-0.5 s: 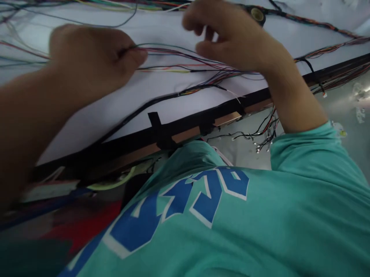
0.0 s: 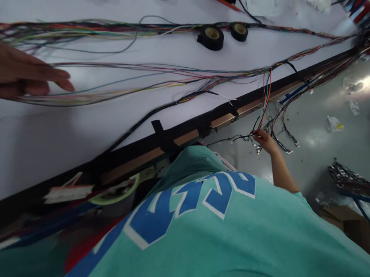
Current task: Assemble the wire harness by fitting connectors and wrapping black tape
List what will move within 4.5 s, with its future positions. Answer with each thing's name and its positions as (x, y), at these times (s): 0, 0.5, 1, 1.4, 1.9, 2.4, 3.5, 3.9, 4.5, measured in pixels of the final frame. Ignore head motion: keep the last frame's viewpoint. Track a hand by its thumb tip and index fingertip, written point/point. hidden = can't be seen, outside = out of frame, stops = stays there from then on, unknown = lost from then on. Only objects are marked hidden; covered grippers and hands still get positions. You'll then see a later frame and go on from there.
multicolored wire harness: (197, 77) (187, 75) (175, 82) (165, 82) (166, 76) (191, 69) (223, 70) (220, 70) (200, 60)
right hand: (255, 138)/(252, 135) (243, 127)/(248, 120) (207, 84)/(214, 90) (91, 63)/(102, 73) outside outside outside outside outside

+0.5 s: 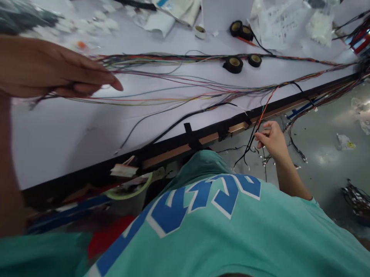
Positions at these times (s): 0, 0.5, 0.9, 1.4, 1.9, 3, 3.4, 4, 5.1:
multicolored wire harness: (214, 91) (207, 96) (199, 96) (200, 92) (218, 87) (240, 88) (238, 88) (225, 81) (184, 97)
right hand: (254, 134)/(259, 128) (230, 98)/(233, 103) (157, 82)/(159, 88) (144, 2)/(156, 38) outside/(191, 5) (250, 32)/(260, 25) (279, 15)/(283, 5) outside/(253, 7) (144, 86)/(156, 96)

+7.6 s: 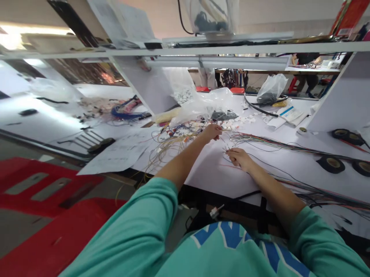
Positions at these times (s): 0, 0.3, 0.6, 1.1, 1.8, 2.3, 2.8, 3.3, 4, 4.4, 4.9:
multicolored wire harness: (272, 174) (278, 178) (284, 180) (274, 175) (267, 173) stops
white plastic connector: hidden hidden hidden (224, 149) (224, 155) (223, 156) stops
small orange connector: hidden hidden hidden (220, 150) (222, 155) (218, 164) (217, 165) (214, 166) hidden hidden hidden

